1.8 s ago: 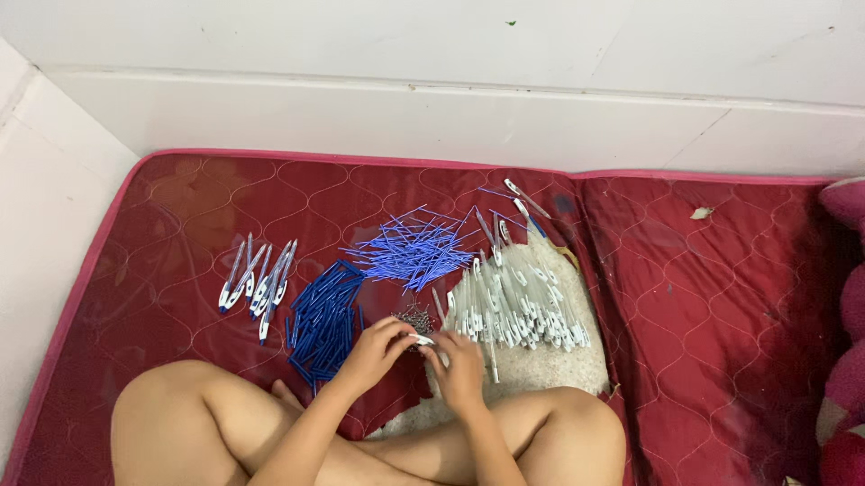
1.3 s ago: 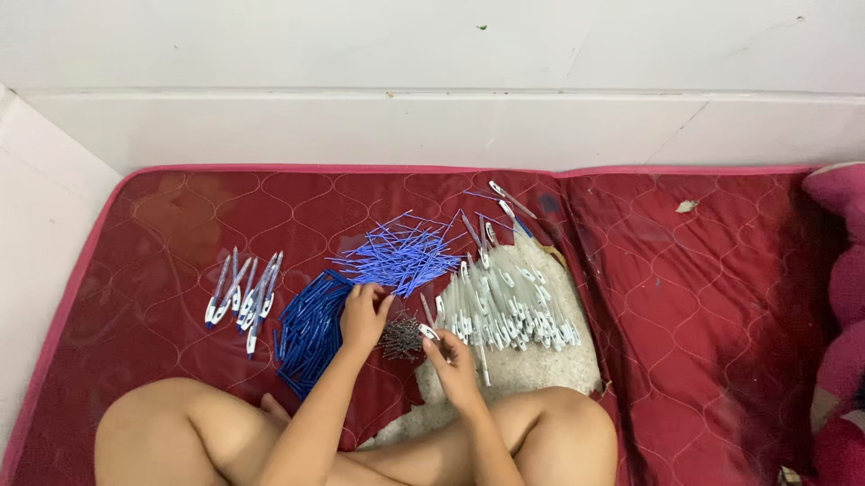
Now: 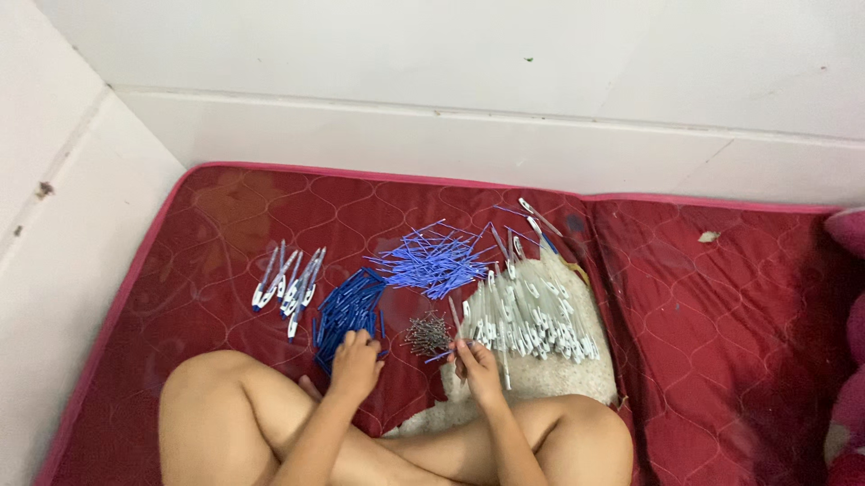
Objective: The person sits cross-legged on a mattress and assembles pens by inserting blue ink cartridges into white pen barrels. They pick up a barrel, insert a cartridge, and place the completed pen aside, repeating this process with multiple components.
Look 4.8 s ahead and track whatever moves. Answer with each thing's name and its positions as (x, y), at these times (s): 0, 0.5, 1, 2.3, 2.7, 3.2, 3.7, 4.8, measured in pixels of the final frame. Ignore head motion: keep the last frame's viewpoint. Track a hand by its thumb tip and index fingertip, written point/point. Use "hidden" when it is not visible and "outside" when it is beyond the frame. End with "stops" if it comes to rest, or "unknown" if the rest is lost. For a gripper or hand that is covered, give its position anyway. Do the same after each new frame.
white and clear pen barrel: (457, 351) (459, 357) (457, 356) (449, 353) (430, 367) stops
dark blue pen tube: hidden (413, 370) (416, 368) (412, 346) (394, 367) (407, 361) hidden hidden
left hand: (384, 363)/(378, 349) (413, 375)/(420, 354) (415, 372)/(424, 364) (388, 343)/(401, 341) (415, 370)/(418, 340) (410, 352)/(405, 367) (416, 361)/(397, 370) (412, 360)/(417, 351)
right hand: (458, 339)/(448, 346) (454, 352)/(443, 357) (449, 353)/(442, 359) (456, 352)/(451, 349) (430, 367)/(428, 355) (432, 366)/(431, 354) (429, 366)/(428, 356) (429, 367)/(436, 357)

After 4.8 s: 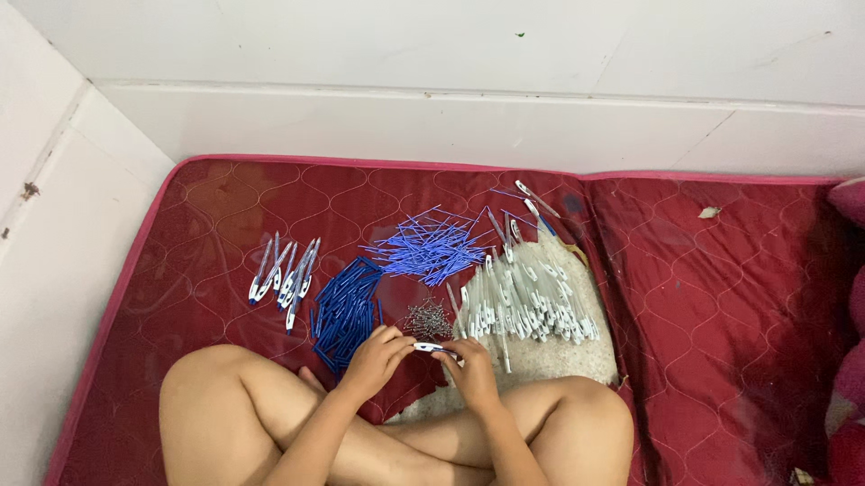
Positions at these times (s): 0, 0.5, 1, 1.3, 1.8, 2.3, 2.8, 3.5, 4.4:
white and clear pen barrel: (431, 348) (430, 353) (431, 347) (430, 348) (428, 354) (431, 348) (431, 351) (301, 247) (245, 260)
left hand: (413, 348)/(418, 339) (417, 360)/(409, 362) (412, 337)/(411, 355) (412, 343)/(403, 362) (413, 341)/(401, 376) (411, 341)/(409, 356) (414, 350)/(416, 358) (288, 262)/(288, 262) (424, 283)/(417, 271)
right hand: (431, 355)/(437, 345) (427, 360)/(434, 348) (428, 352)/(436, 344) (429, 354)/(435, 344) (426, 359)/(432, 349) (429, 353)/(436, 343) (428, 357)/(435, 348) (479, 332)/(493, 326) (489, 310)/(497, 332)

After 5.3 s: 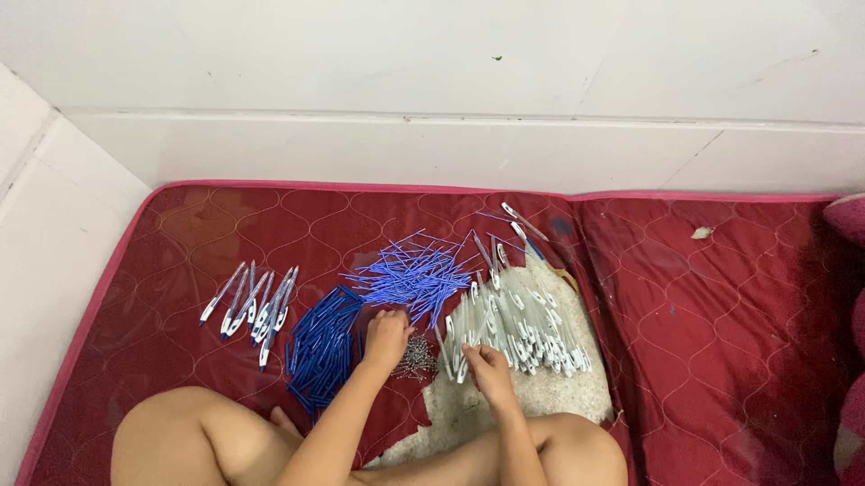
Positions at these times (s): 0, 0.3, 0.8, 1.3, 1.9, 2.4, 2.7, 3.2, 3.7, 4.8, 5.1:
white and clear pen barrel: (465, 362) (463, 362) (454, 373) (421, 395) (415, 397) (472, 365) (474, 361) (464, 367) (439, 381) (455, 369) (451, 372)
thin blue ink cartridge: hidden (414, 320) (393, 333) (411, 384) (403, 371) (410, 368) (422, 378) (418, 380) (454, 378) hidden hidden
left hand: (413, 326)/(405, 326) (413, 330)/(407, 331) (391, 358)/(386, 360) (399, 418)/(391, 419) (396, 404)/(390, 406) (390, 388)/(396, 380) (387, 397)/(394, 386) (383, 397)/(390, 384) (389, 383)/(381, 368) (398, 385)/(403, 375) (399, 385)/(404, 375)
right hand: (464, 344)/(476, 366) (462, 346)/(474, 367) (453, 355)/(462, 378) (426, 379)/(425, 395) (422, 382)/(413, 394) (484, 358)/(470, 365) (490, 355)/(477, 359) (477, 361)/(464, 363) (440, 371)/(432, 379) (457, 363)/(447, 365) (452, 363)/(443, 365)

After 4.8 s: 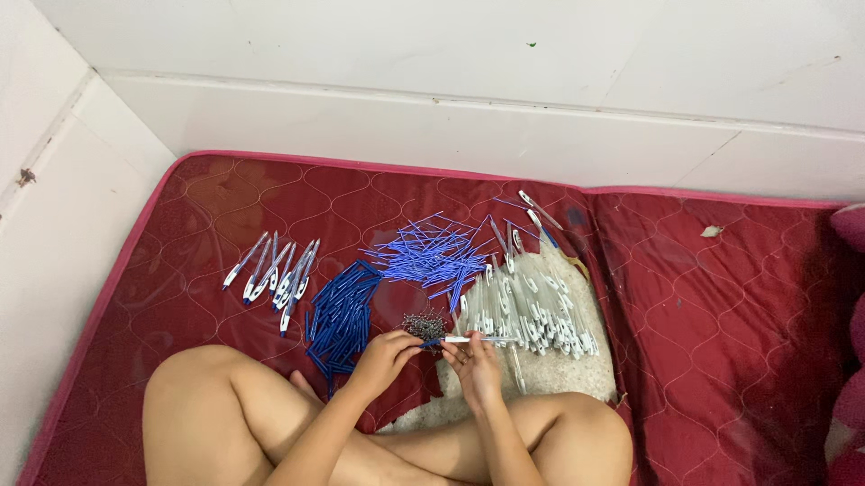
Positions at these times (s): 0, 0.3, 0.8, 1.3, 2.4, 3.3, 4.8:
white and clear pen barrel: (473, 339) (471, 340) (460, 340) (454, 343) (414, 321) (361, 347) (288, 313)
dark blue pen tube: (428, 344) (427, 344) (424, 347) (421, 353) (373, 328) hidden hidden
left hand: (420, 348)/(425, 340) (421, 348)/(426, 340) (420, 347)/(427, 343) (424, 357)/(432, 344) (390, 332)/(398, 325) (341, 316)/(347, 325) (236, 273)/(262, 279)
right hand: (476, 333)/(466, 334) (471, 332)/(462, 335) (455, 335)/(446, 336) (449, 338)/(444, 345) (478, 332)/(474, 328) (512, 370)/(517, 358) (499, 365)/(519, 358)

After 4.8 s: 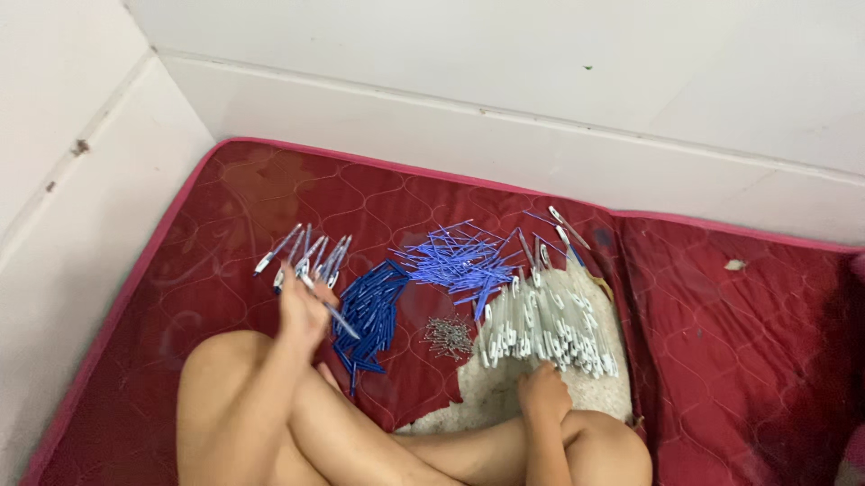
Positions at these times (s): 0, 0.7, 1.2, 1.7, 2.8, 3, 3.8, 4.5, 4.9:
white and clear pen barrel: (324, 304) (281, 287) stops
white and clear pen barrel: hidden hidden (522, 333) (521, 345) (466, 367) (477, 344) (469, 364) (474, 361) (479, 357)
thin blue ink cartridge: hidden hidden hidden (466, 301) (437, 335) (434, 328) (431, 352) stops
left hand: (285, 260)/(306, 268) (354, 270)/(354, 267) (467, 301)/(461, 294) (458, 307)/(447, 307) (418, 330)/(424, 327) (418, 325)/(422, 320) (452, 352)/(451, 358) stops
right hand: (524, 375)/(543, 370) (544, 353)/(539, 364) (520, 332)/(511, 344) (523, 330)/(510, 347) (470, 380)/(469, 371) (469, 357)/(471, 354) (448, 365)/(446, 361) (493, 340)/(470, 358) (478, 344)/(461, 350)

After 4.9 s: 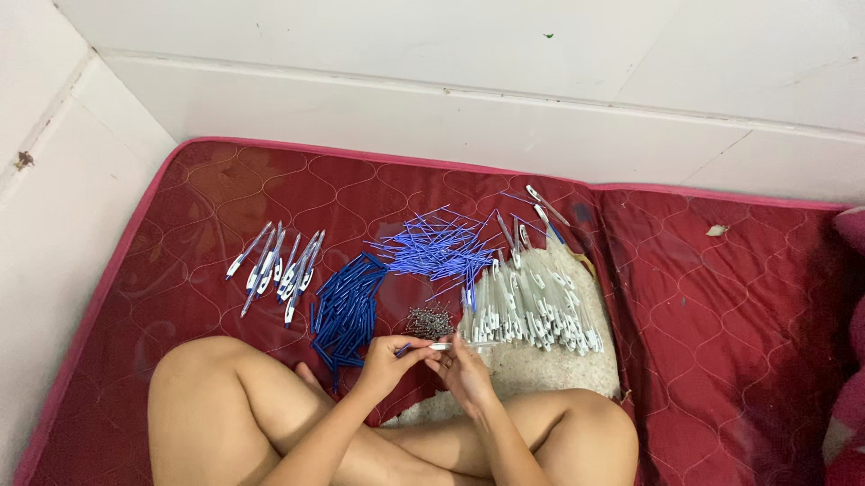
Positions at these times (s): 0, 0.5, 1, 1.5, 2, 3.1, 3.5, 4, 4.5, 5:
white and clear pen barrel: (458, 346) (440, 350) (425, 363) (420, 368) (418, 368) (444, 348) (447, 347) (444, 346) (442, 345) (442, 352)
thin blue ink cartridge: (404, 350) (398, 346) (367, 345) (386, 349) (385, 351) (431, 339) (434, 337) hidden hidden hidden
dark blue pen tube: hidden hidden hidden hidden hidden hidden (376, 323) (419, 343) (423, 340) (429, 349)
left hand: (430, 350)/(432, 343) (420, 339)/(424, 331) (319, 302)/(357, 303) (340, 315)/(388, 322) (343, 315)/(387, 325) (378, 319)/(368, 302) (388, 317)/(383, 314) (413, 347)/(423, 338) (412, 345)/(423, 335) (417, 350)/(432, 348)
right hand: (457, 333)/(440, 340) (430, 361)/(446, 325) (423, 364)/(414, 361) (418, 369)/(411, 368) (417, 369)/(411, 373) (439, 348)/(431, 342) (443, 346)/(434, 336) (443, 349)/(433, 340) (443, 349)/(433, 340) (435, 356)/(436, 333)

